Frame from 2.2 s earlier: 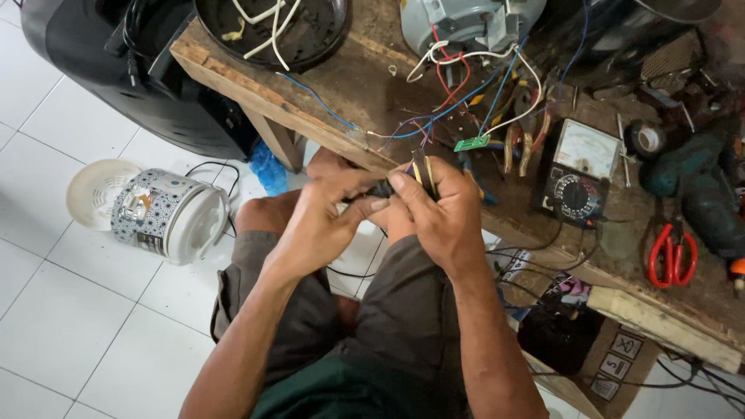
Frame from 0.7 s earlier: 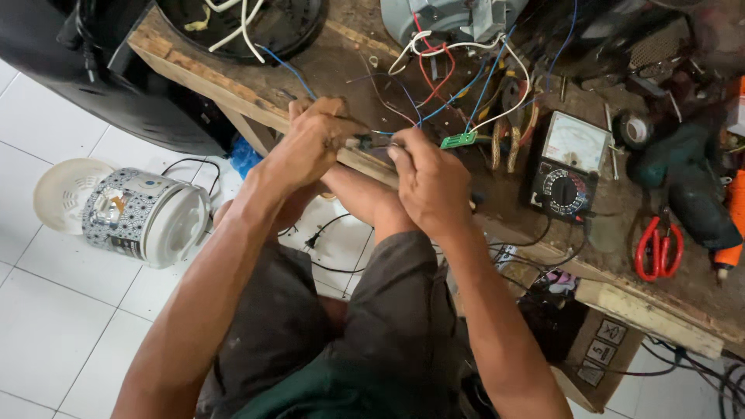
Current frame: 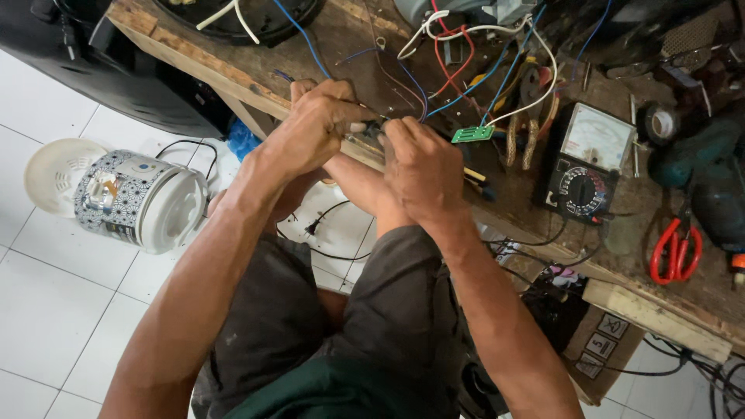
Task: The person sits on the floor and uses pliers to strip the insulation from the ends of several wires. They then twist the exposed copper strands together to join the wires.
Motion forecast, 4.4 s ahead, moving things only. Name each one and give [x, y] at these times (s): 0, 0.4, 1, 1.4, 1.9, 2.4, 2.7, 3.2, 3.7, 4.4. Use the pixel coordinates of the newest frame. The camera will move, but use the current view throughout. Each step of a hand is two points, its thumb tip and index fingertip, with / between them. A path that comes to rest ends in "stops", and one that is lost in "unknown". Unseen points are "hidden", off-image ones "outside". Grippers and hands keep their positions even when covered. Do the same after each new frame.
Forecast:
small black component with blue, brown and black wires: [372, 128] [374, 127] [374, 128] [374, 128] [373, 127] [375, 130] [366, 132] [369, 179] [375, 183] [380, 180]
yellow utility knife: [456, 168] [460, 172] [460, 175] [460, 176] [463, 171] [474, 188] [429, 173] [412, 181] [398, 238] [416, 222]
left hand: [350, 124]/[378, 123] [353, 119]/[382, 116] [363, 124]/[382, 118] [364, 125]/[380, 118] [364, 121]/[379, 125] [365, 122]/[377, 117] [360, 138]/[370, 117] [370, 171]/[383, 168] [368, 168]/[381, 160] [373, 163]/[388, 155]
right hand: [387, 146]/[390, 141] [386, 137]/[395, 148] [387, 137]/[395, 144] [386, 138]/[394, 145] [399, 136]/[389, 146] [405, 153]/[409, 153] [401, 143]/[400, 145] [379, 161]/[372, 165] [400, 179]/[386, 180] [410, 152]/[399, 155]

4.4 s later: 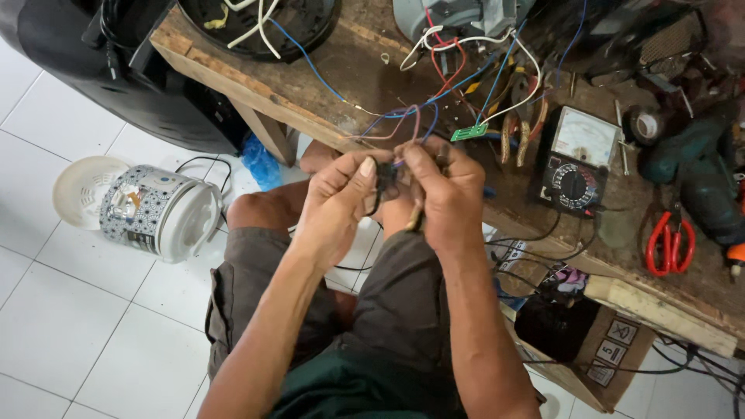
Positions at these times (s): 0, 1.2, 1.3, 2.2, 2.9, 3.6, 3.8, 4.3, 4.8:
small black component with blue, brown and black wires: [384, 172] [394, 142] [393, 140] [385, 141] [388, 144] [387, 157] [383, 160] [382, 142] [382, 129]
yellow utility knife: [417, 209] [458, 195] [458, 192] [466, 185] [467, 200] [415, 175] [411, 176] [400, 160] [412, 146]
left hand: [377, 157]/[390, 151] [398, 128]/[393, 123] [394, 128]/[393, 126] [380, 128]/[378, 126] [391, 130]/[384, 135] [359, 137]/[358, 160] [362, 137]/[370, 145] [380, 128]/[383, 123] [379, 115]/[386, 117]
right hand: [410, 146]/[400, 150] [412, 159]/[410, 157] [406, 159]/[407, 157] [398, 143]/[400, 144] [397, 149]/[400, 151] [385, 166]/[388, 156] [380, 171]/[384, 161] [373, 154]/[389, 132] [411, 149]/[407, 127]

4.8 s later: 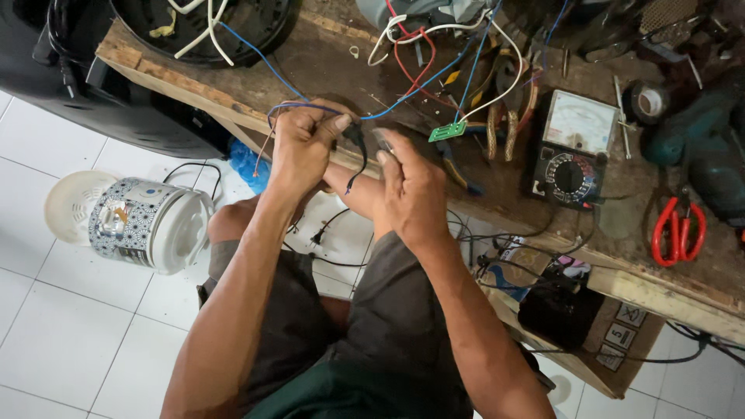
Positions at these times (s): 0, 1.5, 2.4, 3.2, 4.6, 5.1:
yellow utility knife: [385, 149] [370, 150] hidden hidden hidden hidden
left hand: [348, 117]/[356, 119] [356, 120]/[354, 129] [365, 120]/[353, 133] [354, 150]/[346, 132] [347, 140]/[352, 134] [347, 141]/[351, 134]
right hand: [385, 153]/[378, 129] [375, 165]/[370, 142] [378, 175]/[373, 140] [372, 173]/[367, 142] [372, 185]/[371, 146] [371, 180]/[370, 139]

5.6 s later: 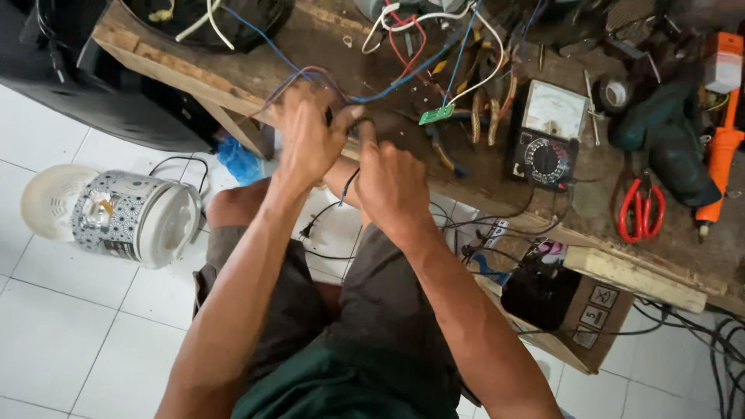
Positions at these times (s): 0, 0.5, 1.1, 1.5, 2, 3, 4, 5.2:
small black component with blue, brown and black wires: [353, 121] [351, 125] [349, 127] [352, 123] [349, 118] [353, 115] [326, 131] [334, 177]
yellow utility knife: hidden hidden hidden hidden hidden hidden [467, 83] [476, 107]
left hand: [360, 106]/[338, 112] [358, 100]/[328, 122] [358, 98]/[327, 121] [361, 100]/[327, 120] [360, 91]/[323, 112] [359, 94]/[344, 109] [322, 106]/[307, 138] [331, 174]/[348, 184]
right hand: [374, 162]/[367, 125] [366, 163]/[364, 129] [368, 168]/[367, 130] [364, 166]/[368, 129] [373, 165]/[364, 123] [369, 174]/[369, 142] [465, 97]/[466, 64] [338, 186]/[333, 190]

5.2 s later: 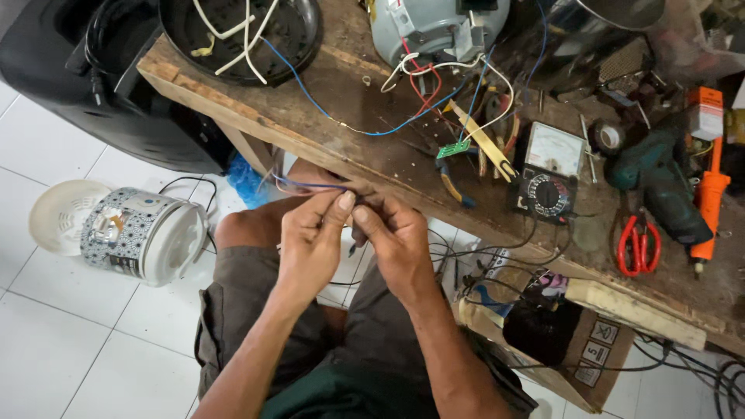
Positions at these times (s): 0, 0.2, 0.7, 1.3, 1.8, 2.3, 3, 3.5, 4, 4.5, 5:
small black component with blue, brown and black wires: [355, 201] [358, 204] [353, 202] [362, 212] [364, 214] [363, 215] [354, 213] [354, 214] [363, 202] [365, 196] [354, 189]
left hand: [353, 198]/[369, 208] [353, 198]/[370, 211] [345, 195]/[359, 191] [350, 207]/[362, 234] [368, 204]/[381, 214] [356, 199]/[374, 230] [342, 199]/[356, 230] [348, 205]/[354, 200] [350, 199]/[363, 207] [360, 197]/[367, 200] [357, 177]/[360, 183]
right hand: [358, 209]/[353, 213] [357, 210]/[347, 203] [358, 192]/[343, 204] [370, 212]/[352, 238] [373, 184]/[346, 208] [374, 198]/[359, 200] [363, 214]/[355, 222] [356, 218]/[354, 212] [370, 200]/[368, 203] [372, 186]/[371, 209] [362, 195]/[350, 206]

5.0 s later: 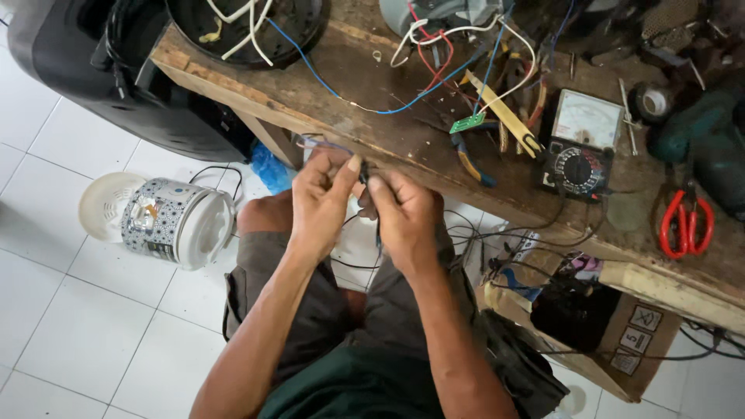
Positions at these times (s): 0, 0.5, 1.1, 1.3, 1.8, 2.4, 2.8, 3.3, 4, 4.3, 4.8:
small black component with blue, brown and black wires: [362, 172] [359, 164] [353, 118] [355, 115] [351, 114] [352, 117] [352, 124] [356, 128] [358, 133] [358, 138] [355, 141]
yellow utility knife: [505, 114] [505, 114] [505, 114] [505, 114] [509, 112] [520, 137] [371, 145] [369, 140] hidden hidden hidden
left hand: [364, 159]/[368, 166] [354, 149]/[356, 159] [349, 107]/[350, 110] [352, 100]/[351, 106] [346, 101]/[353, 112] [348, 107]/[352, 120] [352, 114]/[359, 120] [352, 110]/[357, 115] stops
right hand: [370, 179]/[359, 190] [376, 175]/[384, 158] [448, 137]/[450, 118] [446, 129]/[451, 103] [518, 145]/[521, 137] [521, 154]/[521, 143] [384, 176]/[372, 139] [383, 169]/[373, 131] [378, 180]/[372, 135] [381, 187]/[373, 143] [380, 191]/[373, 147]

